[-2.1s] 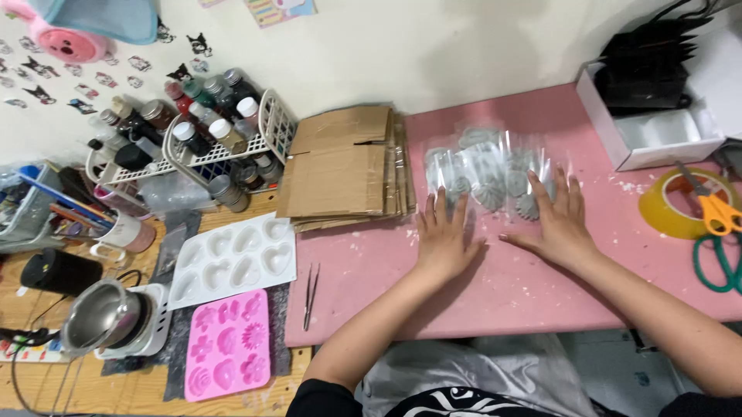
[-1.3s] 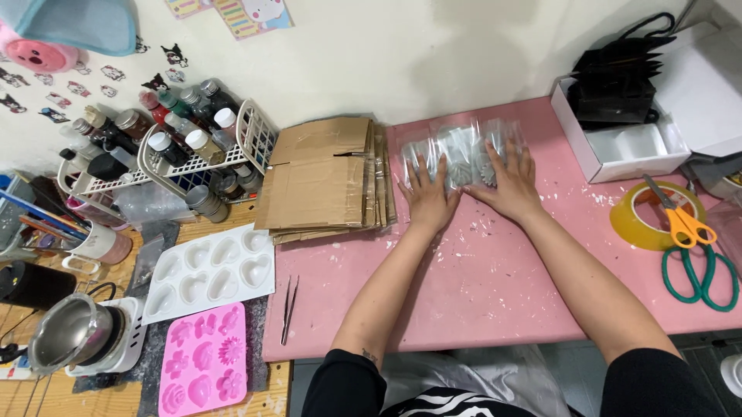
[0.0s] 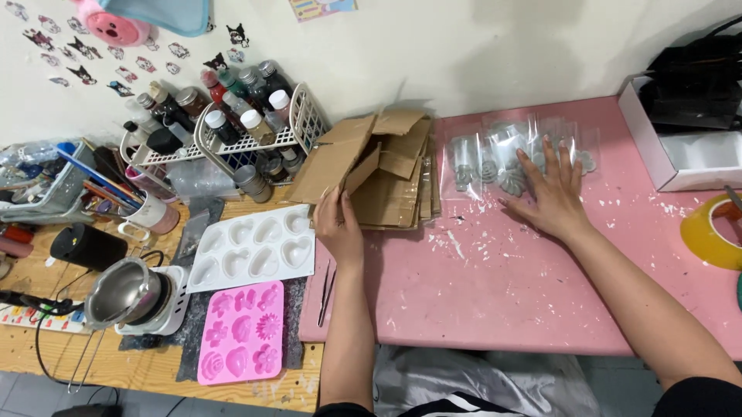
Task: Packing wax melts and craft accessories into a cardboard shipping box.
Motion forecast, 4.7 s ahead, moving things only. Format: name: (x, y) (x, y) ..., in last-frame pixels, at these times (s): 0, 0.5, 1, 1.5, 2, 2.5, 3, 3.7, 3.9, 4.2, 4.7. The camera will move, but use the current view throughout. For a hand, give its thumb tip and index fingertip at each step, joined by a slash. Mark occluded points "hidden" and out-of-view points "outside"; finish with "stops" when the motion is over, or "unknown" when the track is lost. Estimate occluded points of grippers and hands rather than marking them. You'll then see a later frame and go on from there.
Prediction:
brown cardboard box: (359, 162) (369, 158) (441, 160) (477, 185) (498, 222) (527, 257) (527, 258) (522, 260) stops
left hand: (346, 195)/(341, 184) (355, 160)/(349, 147) (327, 180)/(323, 167) (408, 183)/(409, 173) (442, 196)/(443, 179) (487, 225)/(496, 199) (483, 239)/(495, 211) (514, 281)/(505, 235) (541, 309)/(514, 234) (541, 309)/(526, 238) (539, 304)/(521, 248)
right hand: (503, 206)/(519, 151) (415, 257)/(396, 214) (478, 222)/(544, 155) (545, 212)/(554, 171) (544, 257)/(529, 231) (578, 235)/(576, 221) (560, 270)/(614, 229) (566, 265)/(555, 248) (569, 266)/(559, 249) (577, 267)/(566, 244) (589, 282)/(563, 259)

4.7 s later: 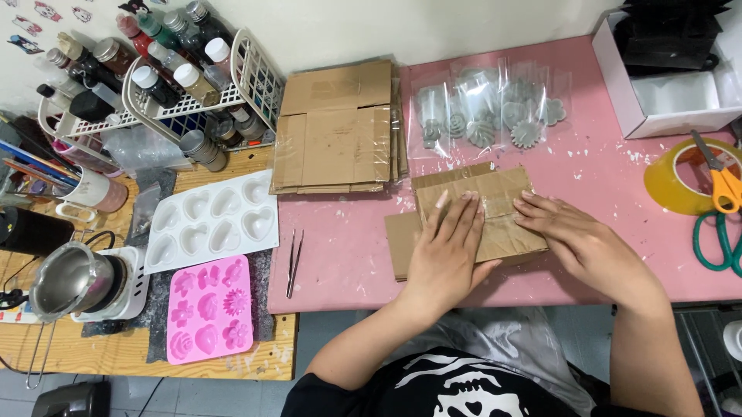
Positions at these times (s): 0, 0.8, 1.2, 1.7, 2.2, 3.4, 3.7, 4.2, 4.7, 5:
brown cardboard box: (475, 218) (476, 220) (474, 220) (470, 216) (473, 217) (471, 214) (466, 215) (506, 176) (474, 214) (448, 228)
left hand: (497, 264)/(480, 209) (512, 266)/(505, 215) (519, 272)/(502, 224) (503, 263)/(490, 217) (511, 263)/(497, 220) (517, 260)/(499, 215) (496, 256)/(472, 217) (451, 244)/(431, 205) (397, 230)/(406, 212) (370, 232)/(370, 202)
right hand: (545, 241)/(521, 219) (532, 216)/(546, 222) (528, 211)/(521, 225) (528, 211)/(516, 230) (532, 209)/(518, 222) (529, 206)/(512, 220) (524, 210)/(510, 226) (545, 249)/(567, 212) (521, 302)/(532, 293) (499, 279)/(476, 254)

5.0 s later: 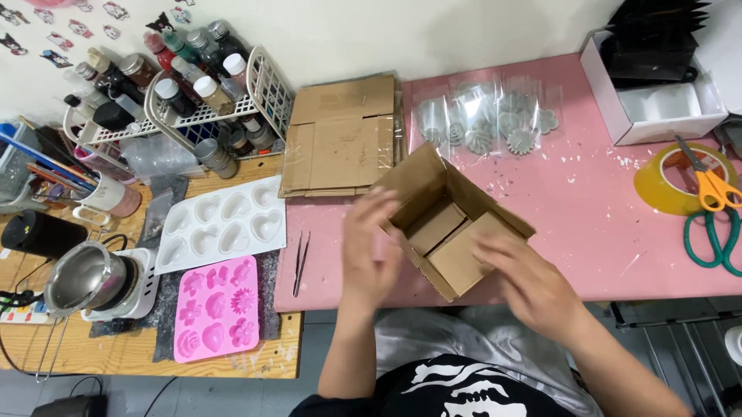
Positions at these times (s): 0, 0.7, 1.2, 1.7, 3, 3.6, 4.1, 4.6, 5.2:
brown cardboard box: (452, 222) (481, 227) (506, 233) (481, 215) (473, 196) (473, 192) (459, 188) (451, 189) (445, 196)
left hand: (379, 225)/(379, 198) (474, 271)/(439, 189) (482, 282)/(475, 214) (473, 247)/(459, 199) (478, 265)/(440, 163) (474, 264)/(448, 184) (452, 258)/(439, 223) (459, 253)/(448, 245) (523, 291)/(526, 260)
right hand: (502, 272)/(479, 247) (529, 263)/(532, 215) (548, 292)/(532, 203) (499, 272)/(516, 210) (543, 143)/(525, 134) (533, 138)/(543, 137) (532, 134)/(539, 129) (543, 127)/(553, 115) (642, 89)/(667, 67)

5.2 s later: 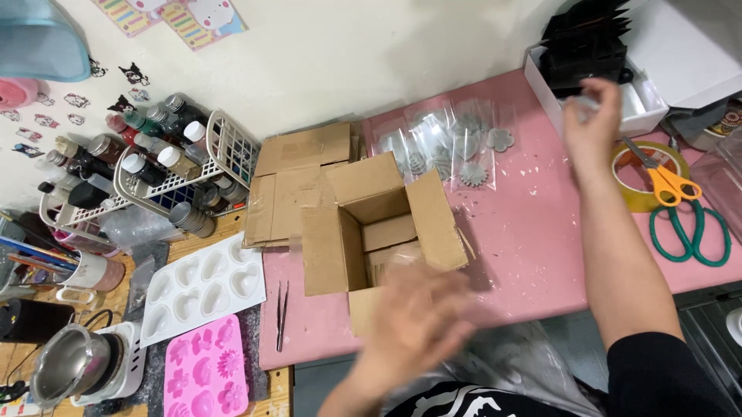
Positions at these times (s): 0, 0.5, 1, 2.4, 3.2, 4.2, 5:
brown cardboard box: (383, 241) (381, 244) (366, 245) (362, 250) stops
small black paper gift bag: hidden (585, 66) (574, 57) (525, 125) (491, 209) (483, 219) (489, 223)
small black paper gift bag: hidden hidden hidden (552, 92) (533, 112) (594, 101) (594, 101)
left hand: (471, 325)/(464, 295) (481, 211)/(466, 186) (412, 206)/(412, 181) (476, 198)/(460, 179) (469, 203)/(452, 190) (465, 212)/(454, 202) (507, 259)/(484, 231)
right hand: (569, 104)/(586, 83) (581, 66)/(583, 46) (589, 43)/(586, 31) (559, 122)/(567, 106) (567, 116)/(569, 113) (487, 207)/(485, 220) (496, 213)/(502, 221)

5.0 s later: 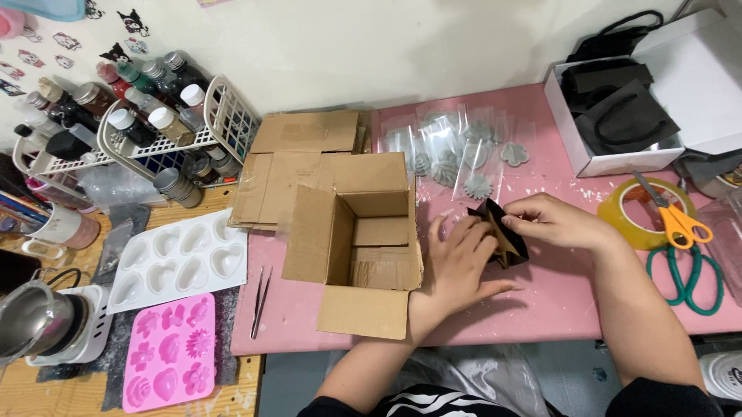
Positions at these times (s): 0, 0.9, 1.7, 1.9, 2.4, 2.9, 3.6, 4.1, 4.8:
sunflower wax melt in clear sleeve: (478, 183) (478, 183) (513, 172) (524, 169) (508, 244) (510, 232) (508, 246) (501, 233) (496, 243)
small black paper gift bag: (500, 233) (502, 249) (507, 258) (504, 254) (503, 257) (500, 251) stops
left hand: (516, 273)/(496, 241) (498, 276)/(493, 257) (502, 288)/(498, 279) (501, 285)/(497, 275) (502, 282)/(494, 268) (493, 272)/(488, 264) (488, 276)/(487, 264) (485, 262)/(469, 250) (481, 270)/(482, 263)
right hand: (507, 224)/(511, 233) (508, 225)/(504, 222) (526, 175)/(528, 160) (561, 173)/(560, 165) (531, 238)/(531, 227) (528, 225)/(532, 216) (525, 258)/(521, 242) (516, 238)/(518, 221) (505, 264)/(498, 242)

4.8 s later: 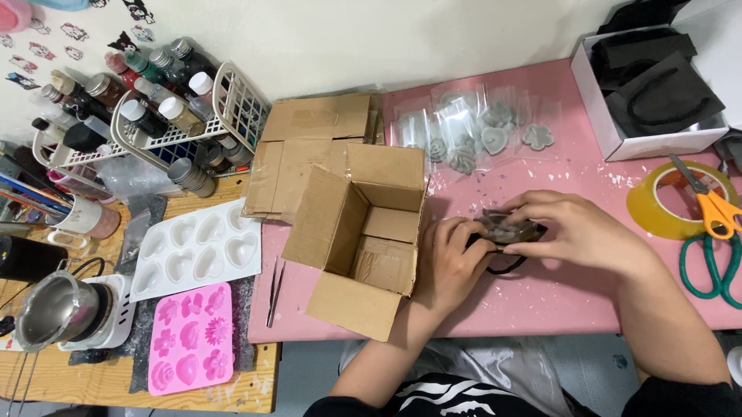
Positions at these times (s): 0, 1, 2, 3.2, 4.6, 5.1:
ridged wax melt in clear sleeve: (461, 159) (461, 159) (459, 163) (508, 224) (506, 230) hidden
small black paper gift bag: (508, 234) (509, 229) (503, 231) (506, 236) (511, 235) (545, 221)
left hand: (489, 255)/(490, 248) (495, 247)/(484, 238) (490, 243)/(485, 233) (496, 249)/(498, 240) (502, 252)/(498, 237) (507, 324)/(500, 280)
right hand: (514, 249)/(509, 225) (533, 196)/(526, 186) (465, 159)/(475, 144) (541, 229)/(533, 210) (529, 246)/(526, 231) (568, 241)/(574, 209)

